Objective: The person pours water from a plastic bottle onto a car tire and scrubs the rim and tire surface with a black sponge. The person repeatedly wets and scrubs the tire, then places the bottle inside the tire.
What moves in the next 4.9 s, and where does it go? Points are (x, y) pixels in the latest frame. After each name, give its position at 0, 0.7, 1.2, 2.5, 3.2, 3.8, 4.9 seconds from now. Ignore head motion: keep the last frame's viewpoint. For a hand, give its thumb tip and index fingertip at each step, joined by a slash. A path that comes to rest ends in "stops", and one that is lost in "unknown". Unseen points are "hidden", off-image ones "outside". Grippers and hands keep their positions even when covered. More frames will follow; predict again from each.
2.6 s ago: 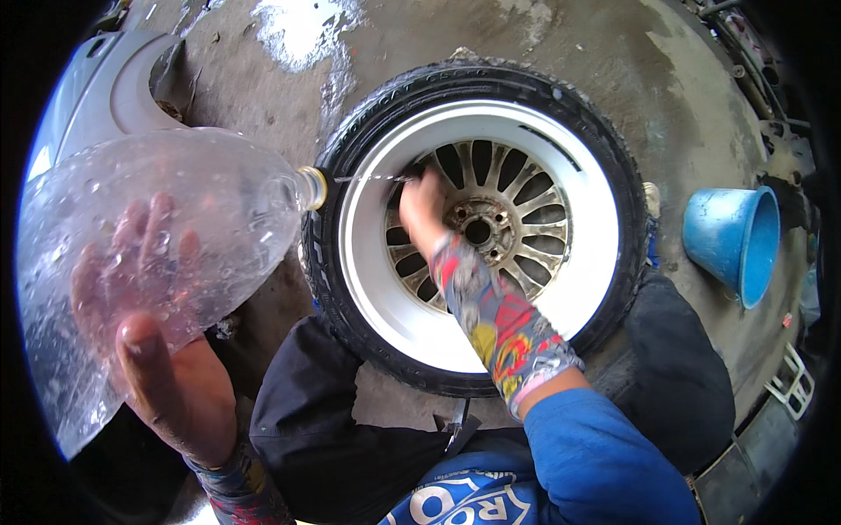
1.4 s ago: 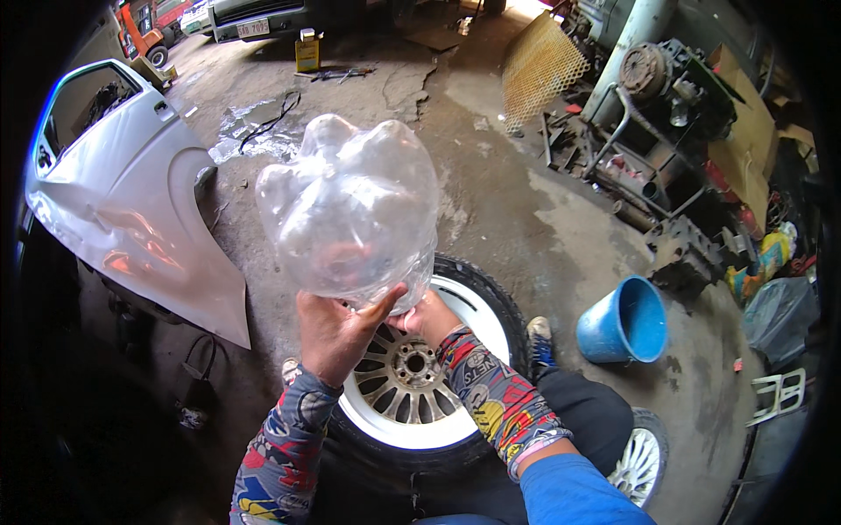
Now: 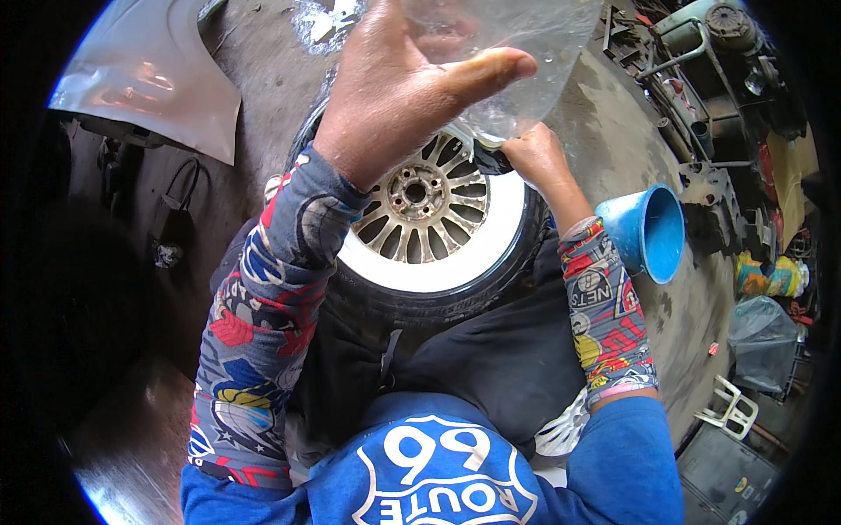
clear plastic bottle: (506, 59) (504, 87) (512, 58) (444, 28) (434, 57) (456, 44) (544, 101)
black scrubbing sponge: (491, 157) (510, 133) (524, 113) (602, 110) (530, 150) (513, 176) hidden
left hand: (523, 68)/(472, 8) (522, 110)/(489, 39) (489, 79)/(443, 3) (473, 42)/outside (448, 134)/(414, 70) (460, 124)/(418, 71) (489, 181)/(472, 100)
right hand: (496, 132)/(501, 133) (496, 139)/(507, 142) (533, 102)/(538, 131) (610, 118)/(601, 148) (541, 159)/(547, 170) (539, 188)/(522, 162) (495, 188)/(514, 138)

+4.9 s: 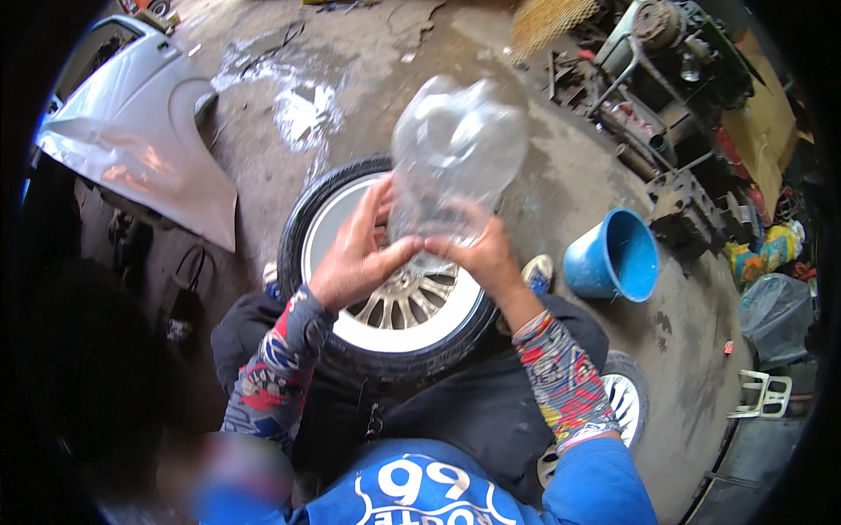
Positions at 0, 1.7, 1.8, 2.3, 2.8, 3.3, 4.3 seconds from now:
clear plastic bottle: (451, 168) (414, 155) (401, 152) (423, 146) (411, 137) (421, 163) (477, 155)
black scrubbing sponge: hidden (330, 178) (319, 175) (316, 171) (334, 178) (349, 183) (370, 172)
left hand: (414, 240)/(397, 182) (338, 174)/(337, 165) (302, 177)/(306, 166) (298, 178)/(301, 166) (319, 181)/(322, 173) (345, 188)/(347, 183) (360, 188)/(364, 176)
right hand: (426, 245)/(439, 204) (430, 232)/(456, 192) (419, 236)/(442, 195) (427, 226)/(457, 192) (429, 226)/(460, 194) (431, 233)/(459, 198) (452, 224)/(473, 193)

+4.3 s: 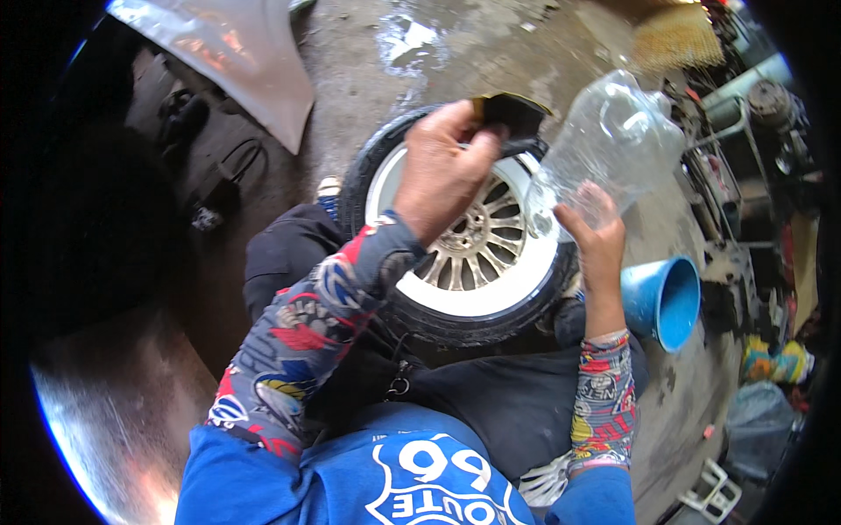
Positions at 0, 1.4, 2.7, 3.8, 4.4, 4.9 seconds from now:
clear plastic bottle: (605, 151) (666, 224) (609, 447) hidden hidden hidden
black scrubbing sponge: (510, 121) (471, 116) (413, 70) (202, 205) (297, 275) (297, 275)
left hand: (494, 134)/(500, 123) (447, 109)/(453, 95) (397, 79)/(397, 60) (201, 206)/(204, 199) (272, 212)/(269, 210) (271, 184)/(264, 184)
right hand: (559, 208)/(583, 185) (687, 232)/(641, 222) (623, 454)/(611, 448) (665, 309)/(677, 291) (553, 317)/(576, 314) (514, 301)/(535, 282)

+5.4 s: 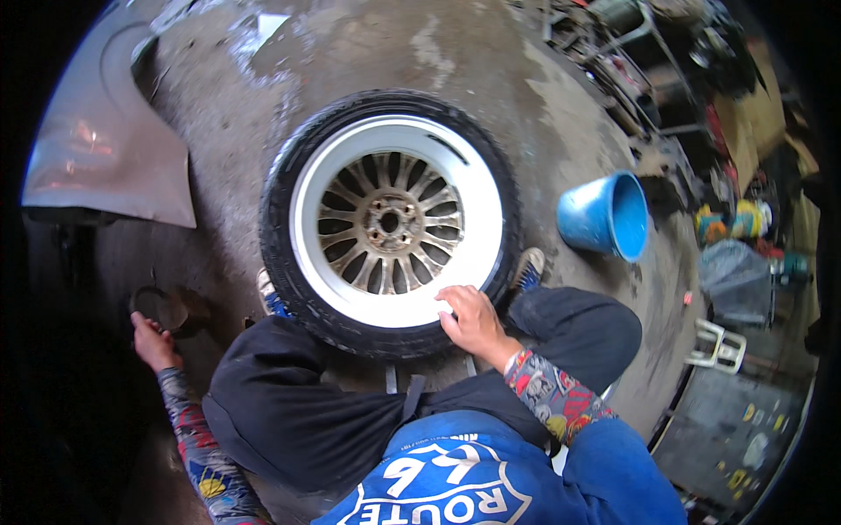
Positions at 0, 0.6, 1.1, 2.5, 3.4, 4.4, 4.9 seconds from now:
car tire with white rim: (390, 223) (390, 223) (390, 223) (390, 223) (370, 225) (398, 195) (408, 187)
metal block with loop handle: (181, 312) (520, 197) (603, 234) (521, 251) stops
left hand: (139, 308)/(155, 319) (541, 189)/(486, 207) (584, 261)/(580, 247) (437, 284)/(425, 281) (408, 255)/(406, 261) (413, 221)/(412, 208) (452, 324)/(445, 320)
right hand: (447, 313)/(444, 298) (578, 264)/(546, 262) (619, 237)/(599, 231) (468, 298)/(450, 290) (480, 303)/(457, 298) (506, 254)/(472, 257) (516, 241)/(479, 253)

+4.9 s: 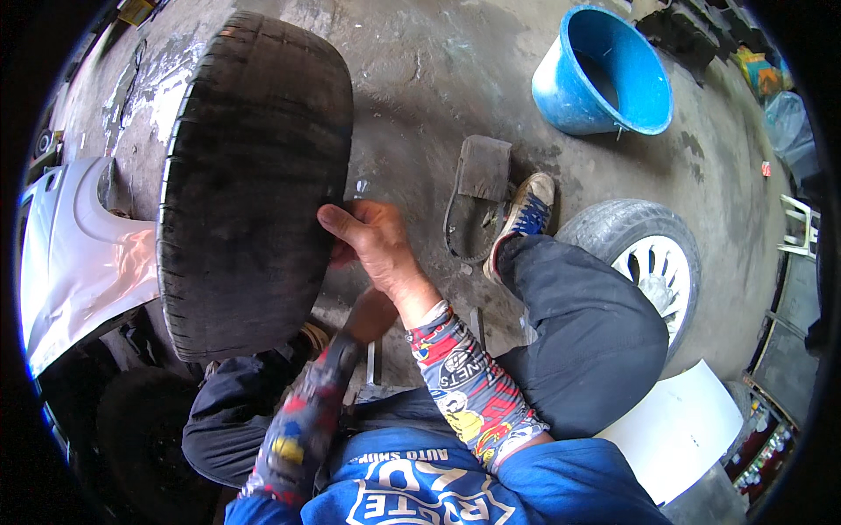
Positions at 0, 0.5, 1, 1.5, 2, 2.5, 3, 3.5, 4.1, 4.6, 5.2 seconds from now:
car tire with white rim: (256, 190) (242, 179) (294, 179) (293, 187) (300, 193) (304, 182) (307, 173) (299, 173) stops
left hand: (402, 293)/(401, 289) (435, 223)/(431, 225) (408, 359)/(404, 334) (400, 280)/(384, 266) (468, 214)/(446, 198) (414, 358)/(406, 336) (359, 361)/(359, 335) (295, 354)/(276, 318) (334, 318)/(315, 298) (340, 319)/(321, 297) (332, 319)/(318, 291)
right hand: (325, 205)/(326, 228) (332, 163)/(328, 194) (415, 158)/(395, 174) (418, 162)/(394, 176) (407, 155)/(387, 180) (434, 171)/(413, 181) (475, 151)/(450, 160) (429, 109)/(435, 75) (336, 199)/(345, 194) (268, 195)/(281, 177) (307, 150)/(328, 131)

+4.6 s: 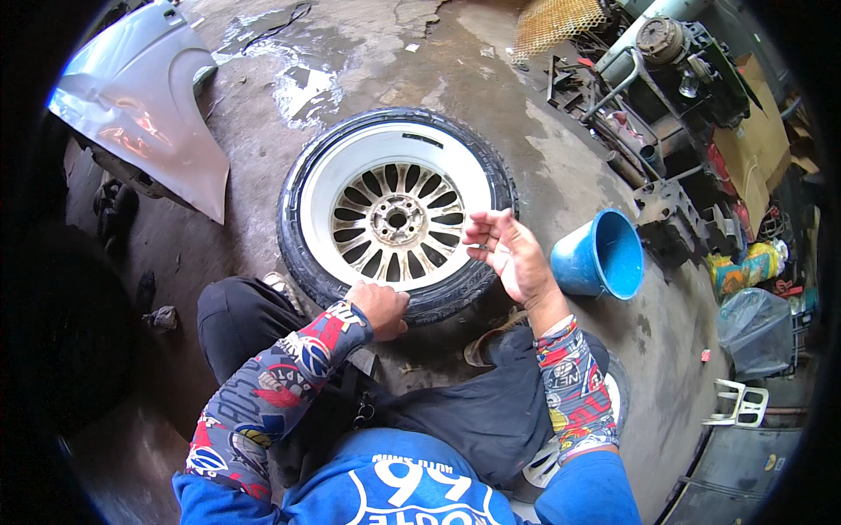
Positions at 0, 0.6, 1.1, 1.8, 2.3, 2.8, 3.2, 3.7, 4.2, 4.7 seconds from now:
clear plastic bottle: hidden hidden (562, 436) (589, 430) (683, 269) (512, 176) (504, 172) stops
left hand: (401, 329)/(391, 307) (400, 324)/(394, 301) (391, 303)/(398, 279) (390, 185)/(405, 218) (331, 160)/(362, 198) (290, 165)/(332, 200) (324, 155)/(357, 183) (375, 185)/(398, 151) (370, 188)/(405, 155) (349, 173)/(364, 190)
right hand: (498, 219)/(478, 215) (507, 214)/(524, 214) (615, 367)/(619, 361) (583, 430)/(579, 433) (702, 286)/(671, 271) (546, 181)/(515, 190) (534, 176)/(505, 184) stops

